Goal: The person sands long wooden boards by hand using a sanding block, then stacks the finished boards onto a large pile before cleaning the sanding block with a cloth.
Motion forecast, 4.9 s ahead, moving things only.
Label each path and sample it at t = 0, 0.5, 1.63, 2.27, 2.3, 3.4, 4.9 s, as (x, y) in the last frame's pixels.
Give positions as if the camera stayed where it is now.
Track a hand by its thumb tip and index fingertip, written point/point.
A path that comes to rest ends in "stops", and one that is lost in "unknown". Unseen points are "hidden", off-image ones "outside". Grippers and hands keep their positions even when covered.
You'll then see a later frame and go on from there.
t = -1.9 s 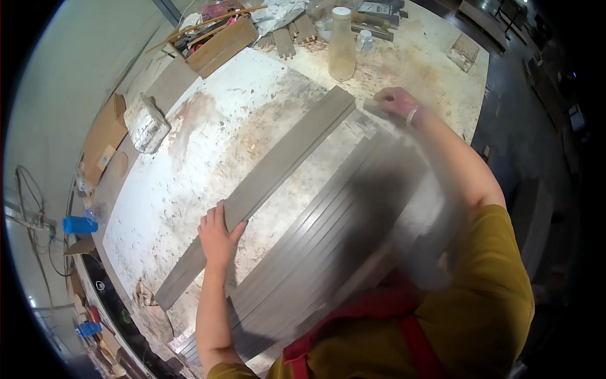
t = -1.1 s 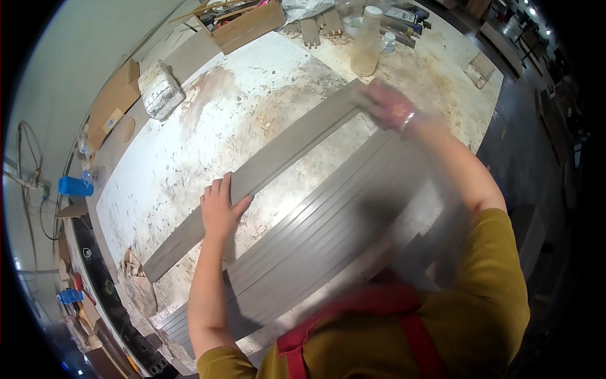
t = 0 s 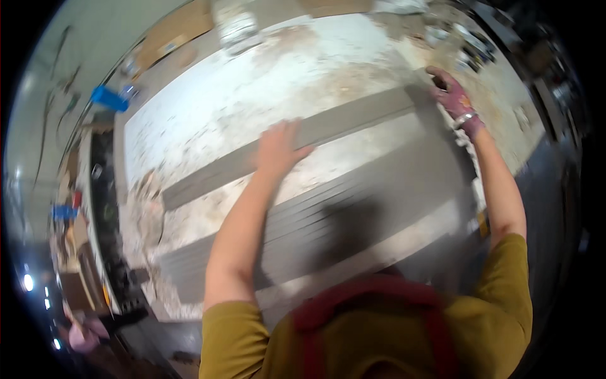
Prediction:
grey sanding block: (429, 81) (189, 153) (212, 114) (157, 190) (156, 183) (433, 86) (457, 121)
long grey wooden board: (294, 135) (278, 142) (261, 129) (224, 169) (223, 167) (327, 126) (314, 120)
left hand: (311, 149)/(298, 120) (282, 158)/(263, 132) (278, 133)/(268, 127) (259, 137)/(258, 121) (254, 139)/(255, 122) (317, 149)/(302, 118) (299, 142)/(290, 113)
right hand: (433, 92)/(430, 72) (199, 153)/(183, 147) (215, 117)/(210, 102) (166, 191)/(163, 194) (165, 185)/(163, 188) (437, 88)/(436, 82) (465, 124)/(461, 116)

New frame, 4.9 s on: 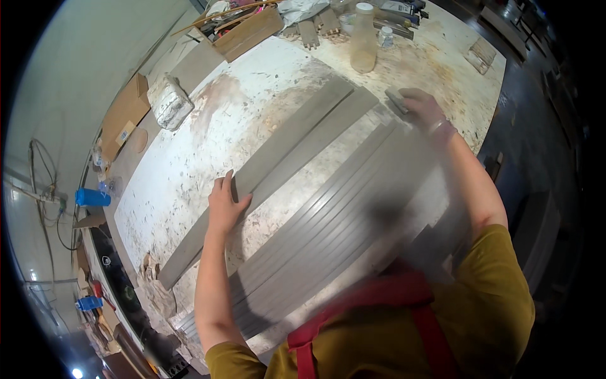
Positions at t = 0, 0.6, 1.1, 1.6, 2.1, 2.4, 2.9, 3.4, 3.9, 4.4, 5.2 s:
grey sanding block: (397, 101) (330, 105) (378, 65) (417, 86) (386, 92) (335, 107) (333, 125) (216, 254) (210, 251) (255, 208) (350, 100)
long grey wooden board: (254, 171) (270, 142) (279, 148) (285, 207) hidden hidden hidden hidden hidden hidden hidden
long grey wooden board: (271, 183) (271, 183) (271, 183) (271, 183) (269, 181) (259, 173) (262, 170) (238, 197) (229, 205) (236, 202) (261, 178)
left hand: (248, 196)/(231, 174) (261, 193)/(235, 162) (263, 211)/(237, 181) (264, 237)/(255, 214) (260, 202)/(248, 179) (260, 189)/(243, 164) (185, 277)/(165, 257) (174, 293)/(156, 274) (170, 310)/(148, 291) (172, 319)/(151, 296) (191, 291)/(177, 272)
right hand: (405, 101)/(399, 94) (351, 120)/(332, 102) (395, 83)/(380, 61) (419, 94)/(421, 78) (391, 97)/(387, 87) (346, 116)/(337, 98) (341, 127)/(336, 109) (226, 253)/(209, 242) (234, 248)/(213, 242) (275, 208)/(250, 204) (354, 109)/(350, 90)

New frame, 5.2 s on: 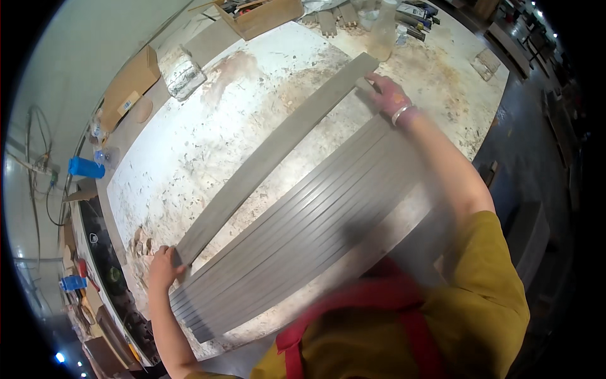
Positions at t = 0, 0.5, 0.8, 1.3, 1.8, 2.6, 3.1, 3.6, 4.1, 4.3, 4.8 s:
grey sanding block: (365, 85) (353, 88) (333, 105) (359, 81) (371, 70) (347, 91) (373, 71) (379, 71) (359, 69) (321, 96) (375, 65)
long grey wooden board: (265, 158) (277, 147) (278, 146) (279, 143) (285, 138) (282, 139) (283, 138) (291, 131) (286, 137) (287, 134) (301, 136)
left hand: (184, 268)/(172, 247) (281, 168)/(267, 141) (277, 170)/(264, 142) (276, 169)/(262, 144) (279, 168)/(266, 141) (276, 169)/(263, 143) (279, 168)/(265, 142) (296, 147)/(285, 124) (299, 146)/(288, 121) (297, 147)/(286, 124) (298, 163)/(290, 137)
right hand: (368, 94)/(366, 76) (344, 92)/(350, 90) (342, 106)/(334, 100) (356, 80)/(352, 81) (365, 77)/(366, 79) (357, 96)/(342, 91) (379, 78)/(370, 74) (385, 79)/(376, 62) (361, 78)/(352, 70) (322, 95)/(327, 90) (377, 70)/(368, 61)

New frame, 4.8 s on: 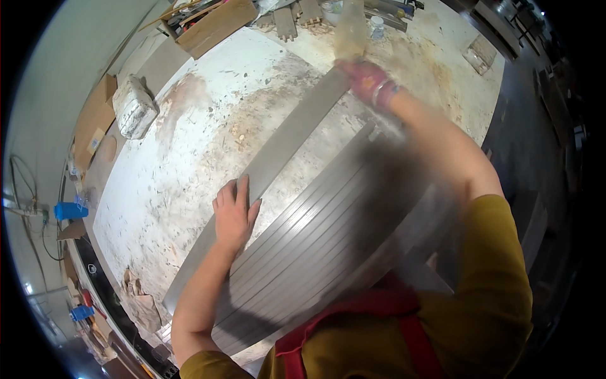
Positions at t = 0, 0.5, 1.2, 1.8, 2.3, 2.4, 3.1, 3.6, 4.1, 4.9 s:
grey sanding block: (344, 70) (324, 87) (349, 77) (383, 94) (321, 68) (327, 71) (370, 89) (366, 72) (294, 123) (163, 294)
long grey wooden board: (256, 179) (243, 191) (252, 191) (247, 203) (233, 180) (233, 180) (237, 179) (244, 172) (226, 193) (208, 221)
left hand: (259, 205)/(246, 178) (256, 206)/(244, 180) (247, 224)/(236, 197) (241, 219)/(238, 201) (235, 207)/(220, 184) (235, 208)/(221, 184) (241, 201)/(228, 177) (252, 188)/(239, 163) (259, 181)/(246, 159) (201, 217)/(198, 199)
right hand: (346, 77)/(335, 66) (323, 93)/(313, 84) (353, 84)/(347, 69) (394, 100)/(382, 87) (325, 71)/(323, 61) (331, 73)/(327, 63) (373, 93)/(369, 80) (359, 72)/(361, 65) (303, 129)/(288, 107) (163, 299)/(162, 301)

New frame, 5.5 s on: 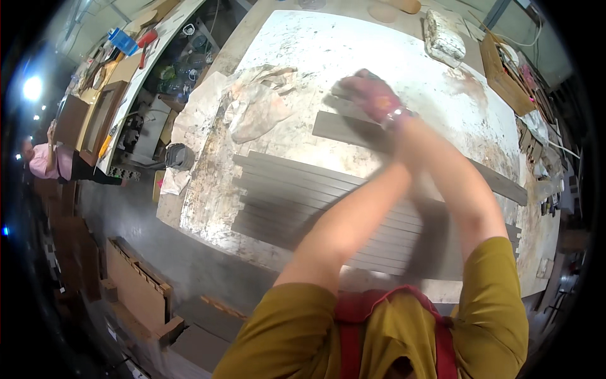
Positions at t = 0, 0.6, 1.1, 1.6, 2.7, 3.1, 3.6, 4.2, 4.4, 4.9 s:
grey sanding block: (343, 92) (495, 176) (384, 114) (211, 140) stops
long grey wooden board: (426, 149) (401, 161) hidden hidden hidden hidden hidden hidden hidden hidden
bundle of grey wooden boards: (369, 220) (369, 220) (369, 220) (369, 220) (375, 207) (381, 213) (385, 211) (388, 208) (390, 206) (376, 270)
left hand: (433, 153)/(430, 133) (400, 165)/(407, 152) (374, 188)/(366, 172) (207, 174)/(221, 157) (217, 148)/(238, 138) (212, 150)/(230, 142) (195, 187)/(216, 178) (226, 196)/(232, 187) (233, 191)/(238, 185) (221, 211)/(225, 214)
right hand: (352, 97)/(346, 88) (503, 179)/(503, 167) (391, 119)/(385, 109) (218, 145)/(212, 134) (513, 216)/(519, 207) (522, 244)/(510, 239) (521, 254)/(512, 245) (520, 256)/(512, 244) (513, 252)/(512, 243) (516, 271)/(500, 274)

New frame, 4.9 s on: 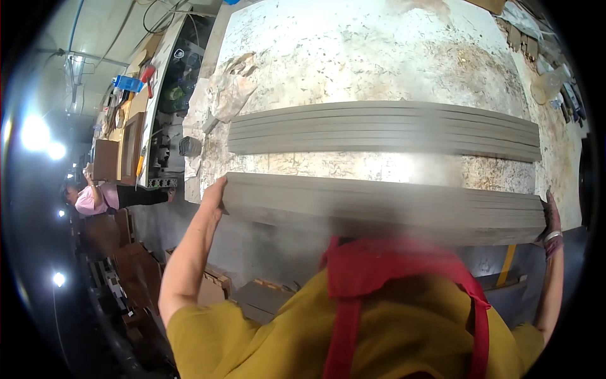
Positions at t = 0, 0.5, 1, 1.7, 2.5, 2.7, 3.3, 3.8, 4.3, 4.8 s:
bundle of grey wooden boards: (383, 208) (381, 194) (367, 194) (367, 194) (349, 195) (327, 184) (331, 149) (318, 159) (344, 150) (389, 163)
bundle of grey wooden boards: (388, 127) (388, 127) (382, 128) (329, 115) hidden hidden hidden hidden hidden hidden
left hand: (226, 177)/(232, 181) (225, 153)/(233, 168) (332, 151)/(333, 101) (306, 135)/(321, 73) (309, 196)/(321, 175) (180, 99)/(207, 92) (223, 163)/(231, 155) (179, 165)/(203, 139) (219, 163)/(228, 150) (219, 177)/(219, 167)
right hand: (550, 191)/(533, 198) (544, 171)/(540, 180) (447, 156)/(436, 103) (466, 150)/(440, 85) (472, 229)/(453, 168) (468, 234)/(459, 161) (448, 215)/(422, 155) (446, 215)/(426, 155) (442, 213)/(417, 160) unknown

